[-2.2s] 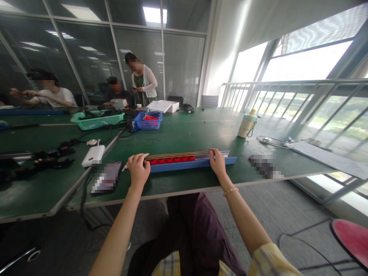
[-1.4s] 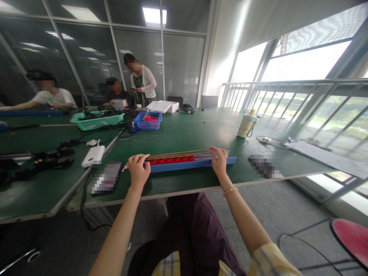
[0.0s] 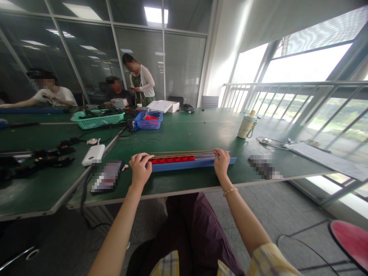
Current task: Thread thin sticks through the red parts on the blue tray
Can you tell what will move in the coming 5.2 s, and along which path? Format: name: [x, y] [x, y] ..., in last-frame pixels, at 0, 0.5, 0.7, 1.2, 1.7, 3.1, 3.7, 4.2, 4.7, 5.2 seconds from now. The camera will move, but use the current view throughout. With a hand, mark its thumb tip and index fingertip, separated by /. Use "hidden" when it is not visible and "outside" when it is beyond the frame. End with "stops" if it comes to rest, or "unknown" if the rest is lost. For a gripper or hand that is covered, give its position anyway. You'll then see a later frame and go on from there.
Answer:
thin wooden stick: [179, 155] [180, 155] [180, 155] [181, 154] [181, 154] [180, 154] [180, 154] [181, 153] [184, 150] [188, 148]
right hand: [216, 151]/[212, 152] [217, 152]/[214, 152] [216, 150]/[213, 150] [210, 146]/[207, 145] [210, 152]/[205, 152] [211, 146]/[206, 146] [205, 148]/[206, 153] [205, 149]/[206, 152] [212, 141]/[212, 147] [215, 140]/[214, 146]

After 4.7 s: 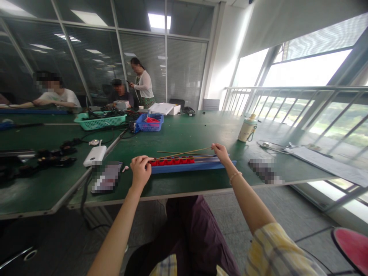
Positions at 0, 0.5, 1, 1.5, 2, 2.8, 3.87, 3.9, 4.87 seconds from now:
thin wooden stick: [180, 158] [181, 157] [181, 158] [180, 157] [180, 158] [181, 158] [180, 158] [180, 158] [188, 146]
right hand: [211, 144]/[212, 150] [215, 143]/[214, 149] [211, 145]/[211, 151] [208, 152]/[206, 151] [209, 155]/[206, 156] [209, 154]/[205, 154] [206, 156]/[204, 156] [206, 157]/[204, 156] [215, 144]/[214, 149]

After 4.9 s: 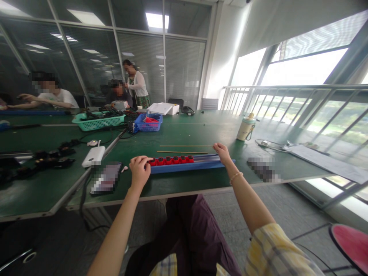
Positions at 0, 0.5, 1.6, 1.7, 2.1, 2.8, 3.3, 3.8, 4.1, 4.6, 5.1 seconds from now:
thin wooden stick: [187, 146] [184, 151] stops
right hand: [214, 143]/[213, 149] [205, 149]/[207, 153] unknown

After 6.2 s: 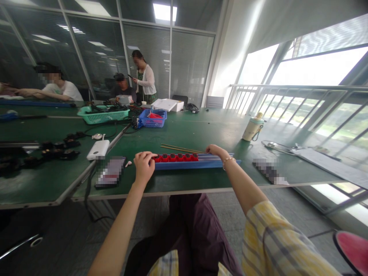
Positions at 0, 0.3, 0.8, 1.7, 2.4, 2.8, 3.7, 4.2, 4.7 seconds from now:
thin wooden stick: [186, 150] [187, 150] [186, 149] [186, 150] [191, 141] [185, 142] [183, 149] stops
thin wooden stick: [187, 149] [187, 149] [187, 147] [186, 149] [191, 142] [185, 145] [183, 150] stops
right hand: [211, 154]/[206, 154] [209, 154]/[207, 154] [207, 150]/[203, 151] [205, 151]/[203, 152] [212, 143]/[208, 142] [215, 150]/[210, 150] [213, 153]/[208, 154] stops

